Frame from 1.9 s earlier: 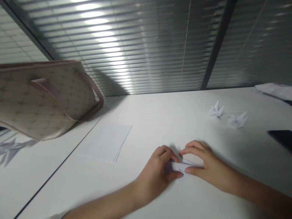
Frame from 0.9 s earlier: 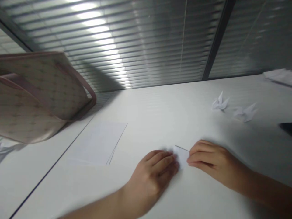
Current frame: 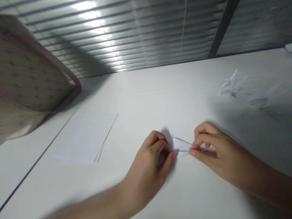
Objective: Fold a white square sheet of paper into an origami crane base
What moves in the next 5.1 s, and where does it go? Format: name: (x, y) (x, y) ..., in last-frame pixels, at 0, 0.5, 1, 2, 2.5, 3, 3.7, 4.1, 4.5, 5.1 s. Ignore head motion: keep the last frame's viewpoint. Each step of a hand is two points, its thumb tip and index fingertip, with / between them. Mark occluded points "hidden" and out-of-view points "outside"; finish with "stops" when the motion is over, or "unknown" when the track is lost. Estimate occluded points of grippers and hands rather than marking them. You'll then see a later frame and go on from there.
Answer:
partly folded white origami paper: (179, 148) (178, 147) (178, 147) (177, 144) (177, 144) (177, 142) (176, 143) stops
left hand: (174, 151)/(173, 159) (174, 152)/(171, 159) (172, 151)/(170, 158) (187, 186)/(191, 158) (183, 184)/(191, 158) (183, 181)/(193, 156) (180, 182)/(193, 153) (185, 186)/(196, 152) (188, 185)/(197, 152) (189, 186)/(197, 154)
right hand: (192, 149)/(195, 155) (192, 148)/(196, 155) (191, 147)/(195, 155) (198, 143)/(198, 151) (197, 144)/(198, 149) (199, 144)/(201, 150) (202, 141)/(203, 150) (201, 143)/(202, 150) (201, 141)/(202, 149) (202, 139)/(205, 142)

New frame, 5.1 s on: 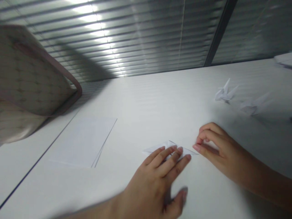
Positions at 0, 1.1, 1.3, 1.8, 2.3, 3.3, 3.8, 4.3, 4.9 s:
partly folded white origami paper: (171, 147) (171, 147) (170, 147) (170, 144) (177, 152) (179, 153) (180, 154) (182, 153) (182, 156)
left hand: (185, 192)/(193, 160) (185, 193)/(192, 157) (185, 193)/(189, 156) (179, 191)/(189, 157) (175, 206)/(186, 166) (172, 175)/(177, 163) (173, 171)/(179, 167) (177, 165)/(180, 171) (176, 166)/(183, 159)
right hand: (198, 144)/(201, 148) (195, 148)/(198, 150) (194, 149)/(199, 150) (191, 150)/(196, 148) (193, 158)/(175, 147) (195, 162)/(183, 161) (190, 157)/(186, 161) (187, 151)/(189, 155) (189, 155)/(186, 155)

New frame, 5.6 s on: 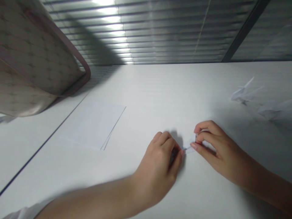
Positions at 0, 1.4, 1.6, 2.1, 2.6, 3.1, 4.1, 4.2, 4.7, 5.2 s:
partly folded white origami paper: (190, 145) (188, 145) (188, 146) (189, 146) (189, 142) (189, 141) (184, 144) (184, 144) (185, 143) (184, 141)
left hand: (181, 151)/(180, 159) (182, 152)/(180, 159) (183, 152)/(181, 159) (182, 152)/(180, 158) (187, 165)/(192, 156) (187, 182)/(184, 168) (176, 154)/(178, 151) (178, 151)/(179, 151) (176, 145)/(174, 151) (173, 146)/(171, 153)
right hand: (195, 143)/(198, 148) (194, 144)/(197, 148) (196, 144)/(196, 148) (194, 143)/(198, 147) (194, 142)/(197, 146) (198, 141)/(200, 144) (192, 170)/(185, 142) (192, 170)/(186, 141) (191, 172)/(186, 141) (190, 175)/(183, 145)

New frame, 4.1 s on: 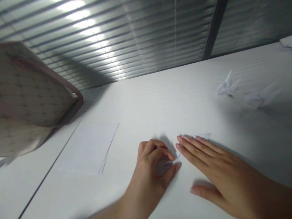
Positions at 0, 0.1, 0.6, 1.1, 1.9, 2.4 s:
left hand: (175, 163)/(175, 161) (176, 161)/(176, 161) (172, 155)/(171, 161) (169, 156)/(168, 165) (166, 156)/(165, 164) (165, 158)/(165, 165)
right hand: (192, 178)/(179, 150) (192, 178)/(180, 150) (191, 180)/(180, 149) (192, 184)/(177, 154) stops

